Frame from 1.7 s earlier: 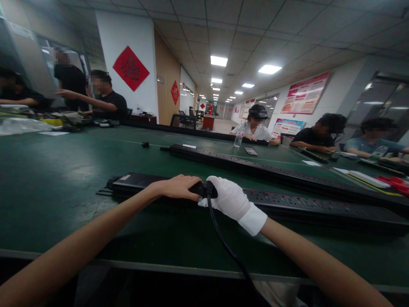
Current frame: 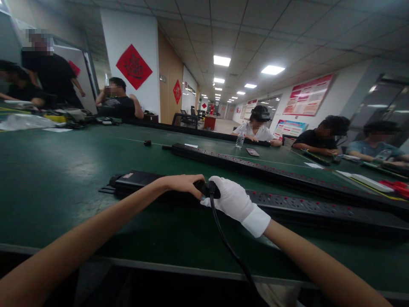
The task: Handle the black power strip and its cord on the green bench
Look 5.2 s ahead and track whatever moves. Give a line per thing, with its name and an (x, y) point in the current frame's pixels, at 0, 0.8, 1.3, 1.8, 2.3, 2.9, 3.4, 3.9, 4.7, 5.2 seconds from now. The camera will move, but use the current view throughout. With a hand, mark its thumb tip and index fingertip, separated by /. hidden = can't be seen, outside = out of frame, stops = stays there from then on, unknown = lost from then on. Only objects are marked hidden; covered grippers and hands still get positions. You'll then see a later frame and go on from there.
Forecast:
black power cord with plug: (212, 190) (212, 185) (198, 176) (192, 180) (191, 185) stops
left hand: (203, 196)/(206, 186) (194, 197)/(206, 178) (183, 194)/(192, 181) (183, 194)/(194, 180) (184, 194)/(195, 182) (184, 195)/(195, 185) (184, 195)/(197, 182) stops
right hand: (204, 202)/(211, 184) (209, 187)/(207, 175) (195, 177)/(194, 172) (188, 183)/(189, 172) (192, 186)/(189, 173) (193, 189)/(189, 177) (194, 189)/(190, 176) (196, 189)/(195, 173) stops

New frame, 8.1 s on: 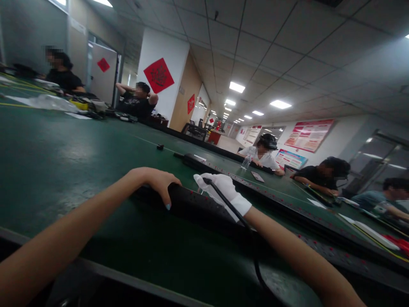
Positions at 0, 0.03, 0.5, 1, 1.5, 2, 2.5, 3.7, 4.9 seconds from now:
black power cord with plug: (206, 182) (204, 181) (194, 188) (195, 193) (191, 197) stops
right hand: (198, 179)/(202, 185) (195, 180)/(201, 186) (186, 186)/(196, 188) (189, 188)/(197, 188) (188, 192)/(196, 191) (190, 197)/(196, 192) (190, 198)/(196, 192) stops

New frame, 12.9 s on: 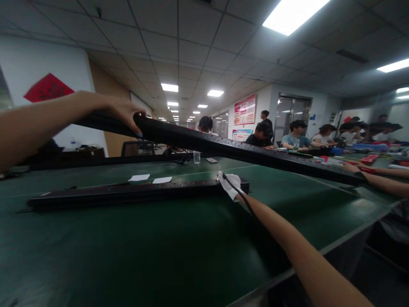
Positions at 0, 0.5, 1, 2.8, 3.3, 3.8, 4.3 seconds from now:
long black power strip: (236, 151) (228, 169) (230, 198) (196, 211) stops
black power cord with plug: hidden hidden (192, 257) (77, 213) (77, 212) (69, 221) (60, 231)
left hand: (138, 131)/(144, 117) (134, 165)/(140, 155) (128, 213)/(140, 196) (55, 214)/(61, 222) (61, 216)/(64, 223) (60, 221)/(61, 229) (68, 225)/(79, 227)

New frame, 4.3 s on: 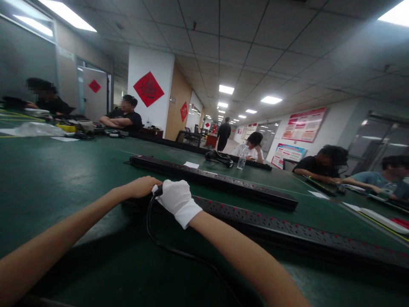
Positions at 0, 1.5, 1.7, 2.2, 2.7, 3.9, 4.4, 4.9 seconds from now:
left hand: (157, 188)/(161, 192) (163, 183)/(172, 179) (164, 182)/(173, 178) (160, 185)/(173, 178) (160, 183)/(167, 181) (164, 185)/(173, 182) (165, 184)/(172, 180) unknown

